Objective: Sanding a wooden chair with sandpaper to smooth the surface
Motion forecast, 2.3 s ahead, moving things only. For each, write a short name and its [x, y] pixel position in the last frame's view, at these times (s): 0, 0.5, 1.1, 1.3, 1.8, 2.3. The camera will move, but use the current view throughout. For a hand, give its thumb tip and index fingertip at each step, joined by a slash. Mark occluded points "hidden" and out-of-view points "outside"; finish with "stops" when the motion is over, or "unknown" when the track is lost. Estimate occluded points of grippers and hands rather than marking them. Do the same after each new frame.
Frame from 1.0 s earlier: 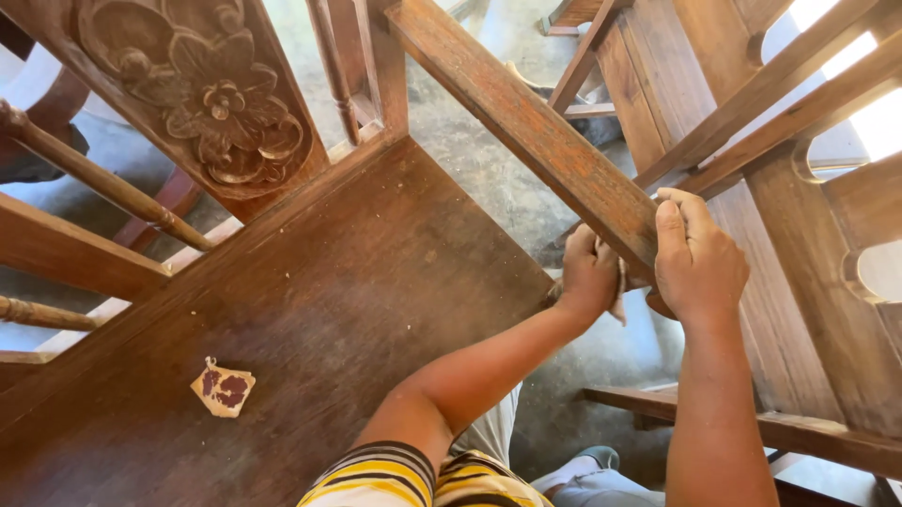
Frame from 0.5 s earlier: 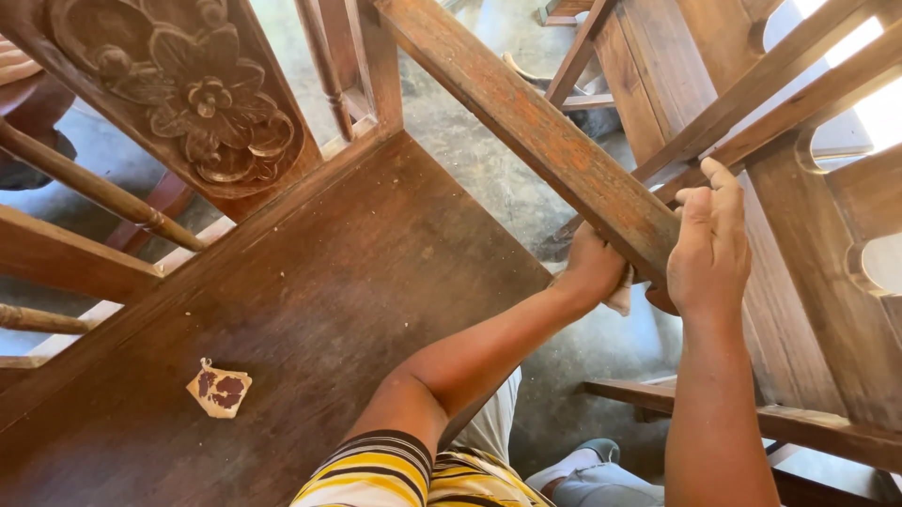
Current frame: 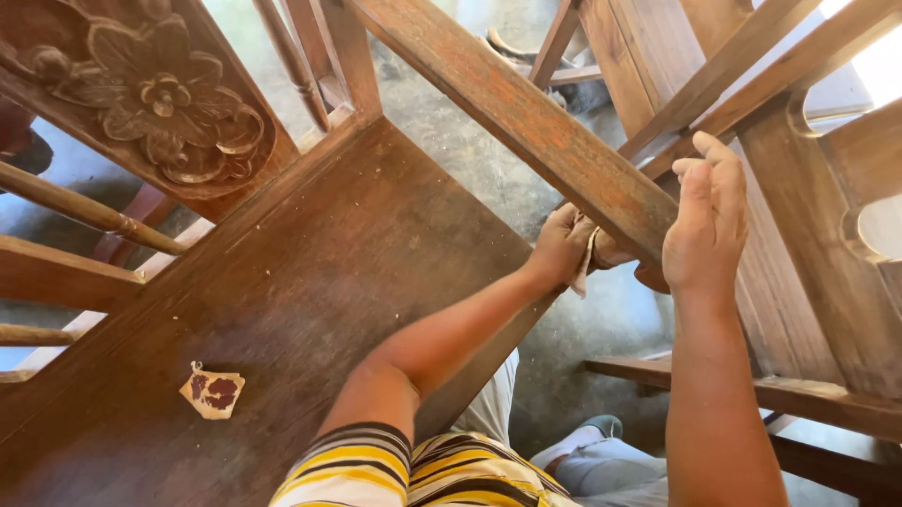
folded piece of sandpaper: [584, 268] [609, 275] [629, 285] [609, 279] [618, 280] [639, 297]
left hand: [596, 215]/[602, 217] [587, 221]/[593, 222] [600, 236]/[601, 242] [598, 246]/[602, 250] [611, 258]/[601, 260] [613, 245]/[609, 266]
right hand: [698, 174]/[697, 144] [708, 177]/[700, 149] [689, 179]/[677, 157] [680, 180]/[668, 158] [666, 184]/[668, 158] [666, 192]/[673, 162]

